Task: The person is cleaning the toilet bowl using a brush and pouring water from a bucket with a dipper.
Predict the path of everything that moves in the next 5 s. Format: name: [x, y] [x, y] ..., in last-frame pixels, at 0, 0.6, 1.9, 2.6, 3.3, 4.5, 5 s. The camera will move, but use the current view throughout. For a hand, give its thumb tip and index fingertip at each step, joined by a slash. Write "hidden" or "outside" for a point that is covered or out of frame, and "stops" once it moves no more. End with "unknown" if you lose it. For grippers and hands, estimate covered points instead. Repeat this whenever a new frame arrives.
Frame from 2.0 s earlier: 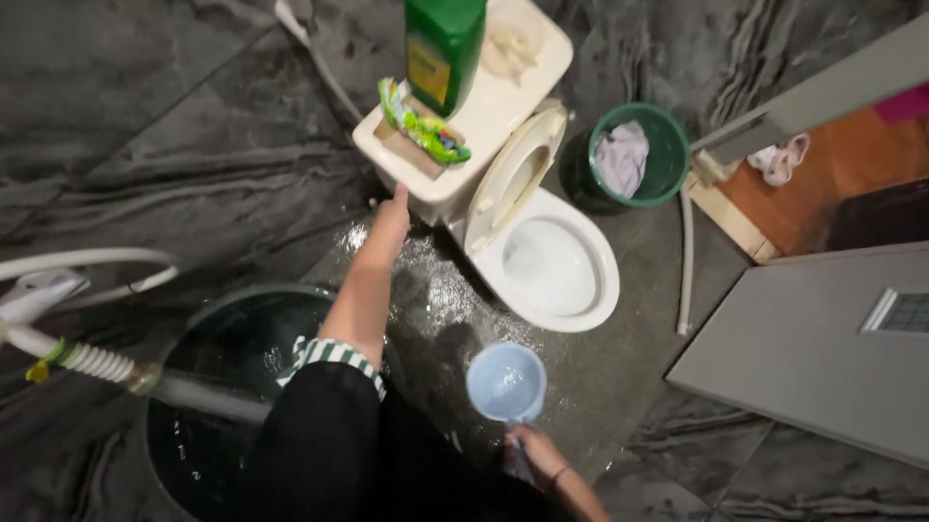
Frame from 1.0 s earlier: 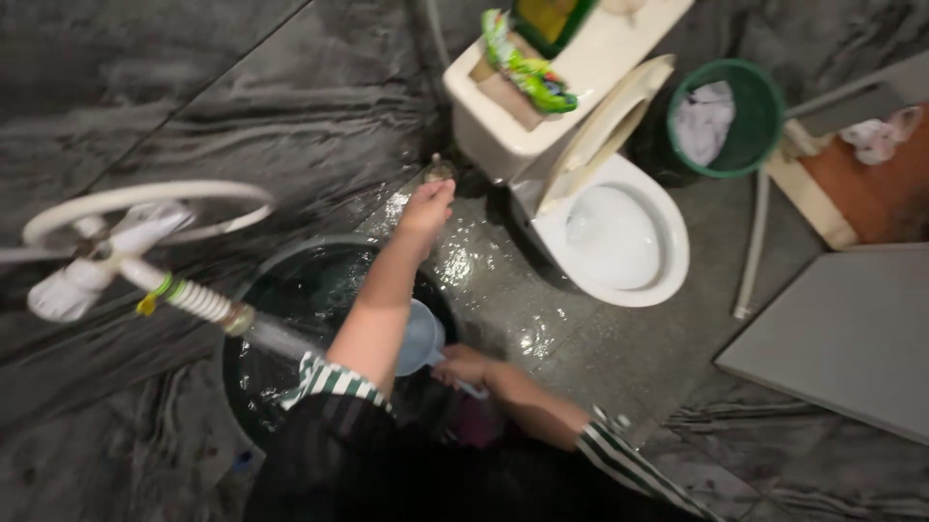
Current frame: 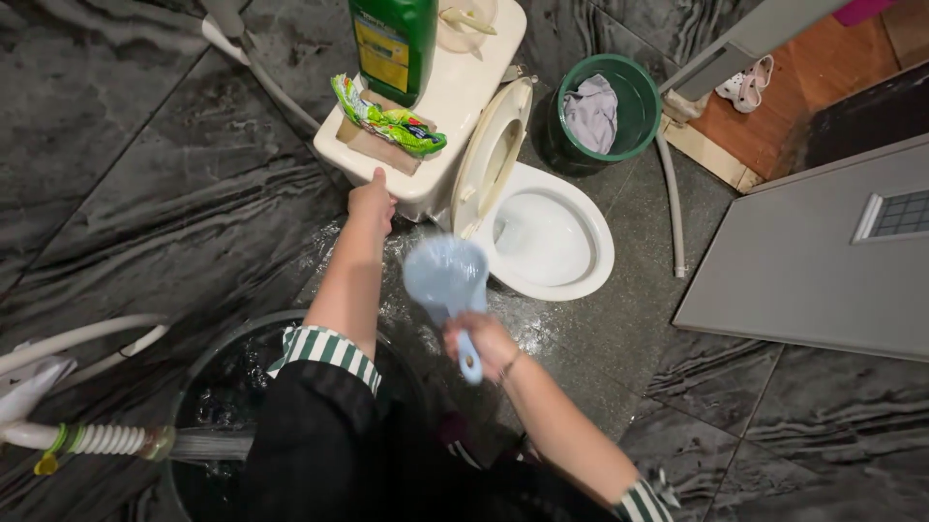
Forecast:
light blue plastic dipper: [447, 286] [463, 321] [435, 289] [367, 399] [420, 443] [592, 381] [565, 351]
left hand: [380, 166]/[390, 183] [380, 164]/[387, 176] [370, 178]/[381, 190] [265, 335]/[269, 332] [307, 388]/[318, 376] [404, 316]/[413, 312] [398, 231]/[402, 234]
right hand: [454, 317]/[451, 323] [466, 345]/[458, 344] [431, 335]/[425, 327] [396, 421]/[389, 409] [474, 485]/[463, 468] [613, 437]/[611, 439] [578, 414]/[576, 413]

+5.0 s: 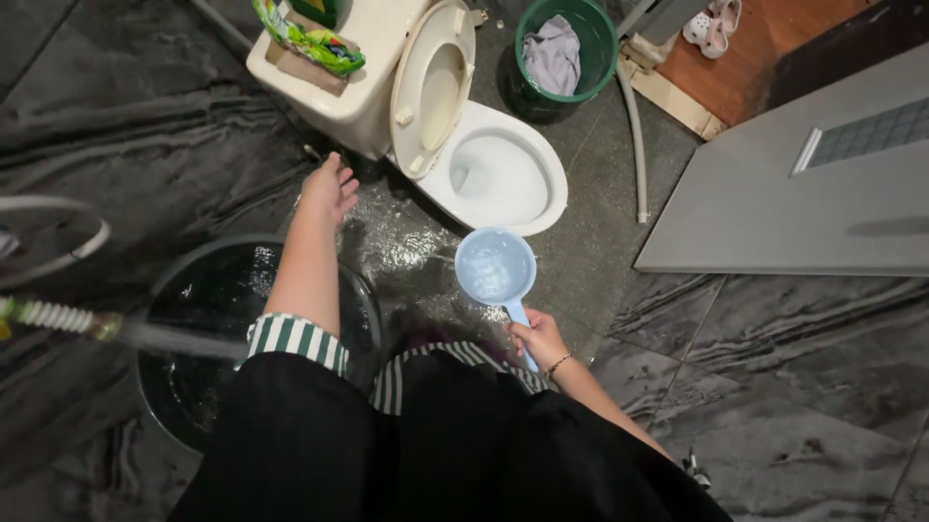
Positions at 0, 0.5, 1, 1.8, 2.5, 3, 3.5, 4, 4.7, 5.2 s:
light blue plastic dipper: [496, 270] [476, 260] [457, 257] [382, 144] [386, 143] [413, 220] [414, 234] [442, 273] [584, 329] [625, 347]
left hand: [336, 155]/[344, 162] [320, 106]/[333, 120] [319, 102]/[337, 118] [317, 88]/[334, 109] [312, 93]/[329, 116] [303, 105]/[321, 124] [321, 110]/[339, 125] [325, 221]/[335, 231] [429, 330]/[430, 319] [397, 403]/[408, 388]
right hand: [507, 327]/[506, 327] [486, 316]/[487, 317] [467, 311]/[463, 305] [375, 180]/[371, 184] [318, 162]/[333, 156] [409, 252]/[406, 247] [410, 272]/[408, 262] [444, 299]/[440, 308] [600, 338]/[587, 346] [646, 350]/[630, 350]

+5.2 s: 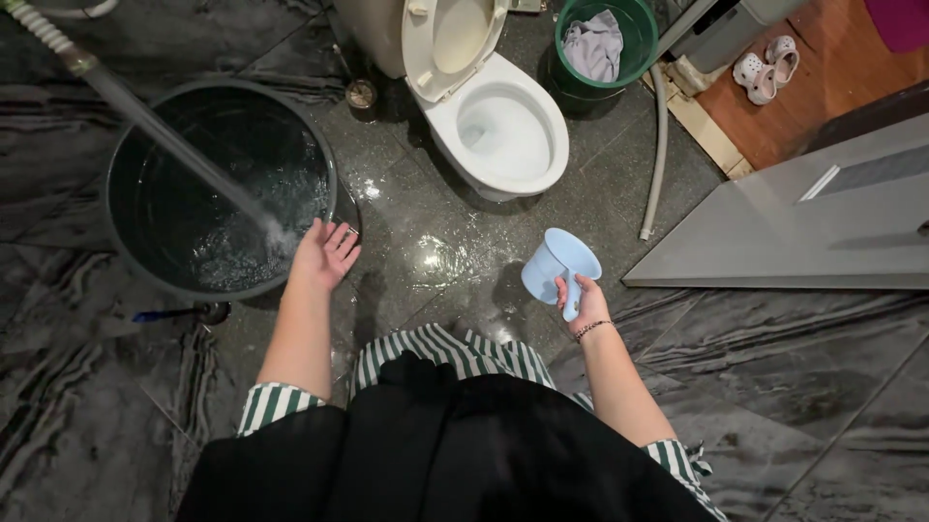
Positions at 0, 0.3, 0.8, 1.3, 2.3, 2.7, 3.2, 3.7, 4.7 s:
light blue plastic dipper: [560, 268] [525, 259] [466, 251] [443, 243] [301, 196] [281, 210] [213, 212] [332, 99] [590, 162]
left hand: [319, 218]/[336, 221] [289, 233]/[312, 234] [219, 256]/[244, 252] [201, 251]/[225, 247] [170, 244]/[198, 241] [141, 265]/[168, 265] [226, 266]/[238, 269] [382, 175]/[394, 178] [369, 244]/[376, 250]
right hand: [578, 274]/[565, 274] [541, 261]/[529, 263] [480, 253]/[469, 259] [456, 251]/[446, 257] [317, 244]/[324, 226] [289, 238]/[300, 231] [261, 266]/[261, 248] [382, 180]/[377, 152] [561, 175]/[560, 181]

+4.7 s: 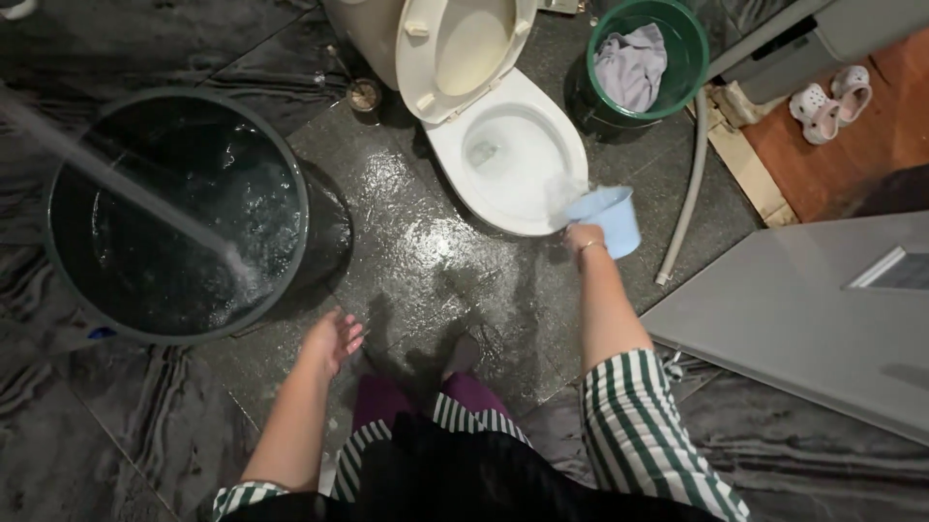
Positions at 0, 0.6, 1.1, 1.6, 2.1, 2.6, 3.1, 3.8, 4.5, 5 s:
light blue plastic dipper: [605, 222] [596, 102] [426, 166] [235, 220] [190, 279] [336, 262] [454, 216] [401, 108] outside [388, 27]
left hand: [337, 307]/[346, 310] [337, 311]/[343, 312] [321, 308]/[329, 304] [198, 337]/[203, 337] [164, 340]/[176, 341] [229, 294]/[237, 295] [318, 167]/[327, 170] outside/[371, 15] outside outside
right hand: [570, 232]/[568, 237] [554, 164]/[570, 146] [443, 245]/[442, 234] [272, 254]/[262, 234] [235, 306]/[244, 301] [371, 327]/[369, 314] [482, 284]/[473, 273] [406, 187]/[407, 169] [312, 12]/[323, 20] [361, 73]/[371, 68]

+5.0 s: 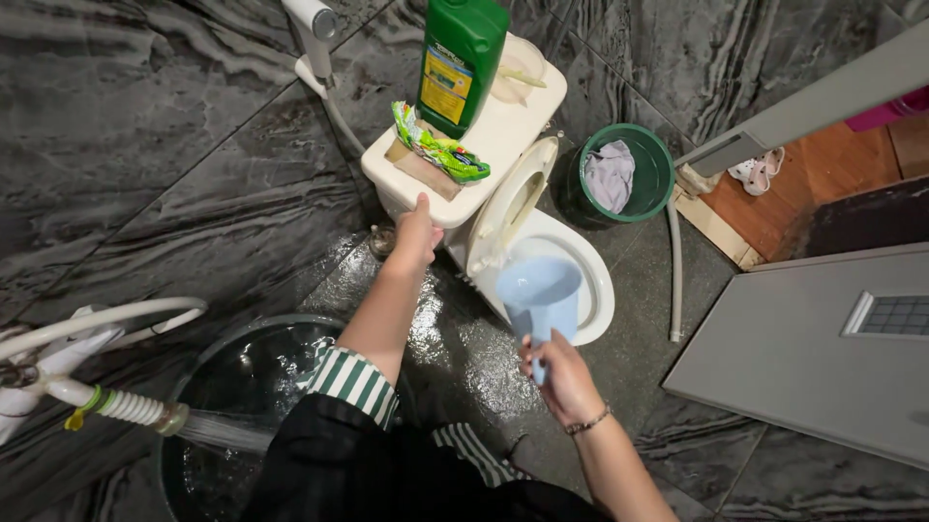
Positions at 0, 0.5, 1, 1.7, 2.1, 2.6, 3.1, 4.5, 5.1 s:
light blue plastic dipper: [539, 300] [527, 243] [532, 365] [507, 368] [529, 413] [588, 441] [531, 465] outside [462, 409]
left hand: [422, 194]/[435, 207] [423, 193]/[436, 208] [415, 201]/[425, 216] [420, 217]/[425, 233] [433, 340]/[430, 344] [441, 437]/[441, 428] [384, 505]/[396, 491] outside/[265, 512] [411, 252]/[417, 257]
right hand: [533, 347]/[529, 333] [454, 293]/[492, 260] [541, 444]/[541, 403] [525, 417]/[512, 414] [547, 448]/[529, 447] [607, 466]/[598, 471] [558, 502]/[554, 503] outside [502, 467]/[495, 456]

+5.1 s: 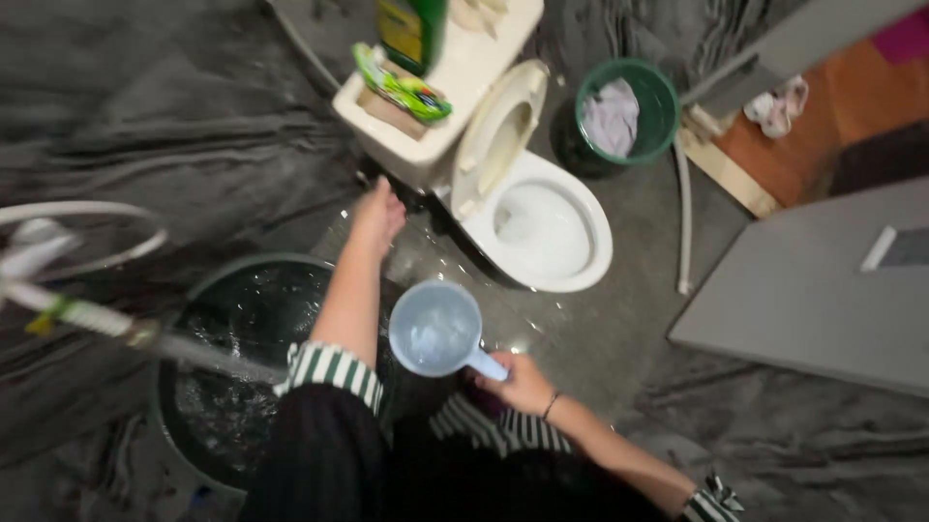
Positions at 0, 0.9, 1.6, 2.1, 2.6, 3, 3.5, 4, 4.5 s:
light blue plastic dipper: [438, 332] [444, 206] [474, 226] [453, 213] [462, 272] [459, 269] [442, 294] [349, 349] [330, 411]
left hand: [383, 181]/[394, 192] [386, 146]/[396, 159] [387, 139]/[395, 155] [384, 153]/[396, 171] [372, 145]/[385, 161] [376, 154]/[385, 167] [382, 163]/[392, 179] [301, 327]/[321, 334] [305, 461]/[321, 464]
right hand: [479, 385]/[473, 376] [444, 241]/[437, 243] [443, 243]/[442, 247] [452, 264]/[447, 240] [480, 331]/[464, 300] [483, 330]/[466, 309] [473, 327]/[462, 335] [405, 387]/[388, 369] [358, 419]/[363, 415]

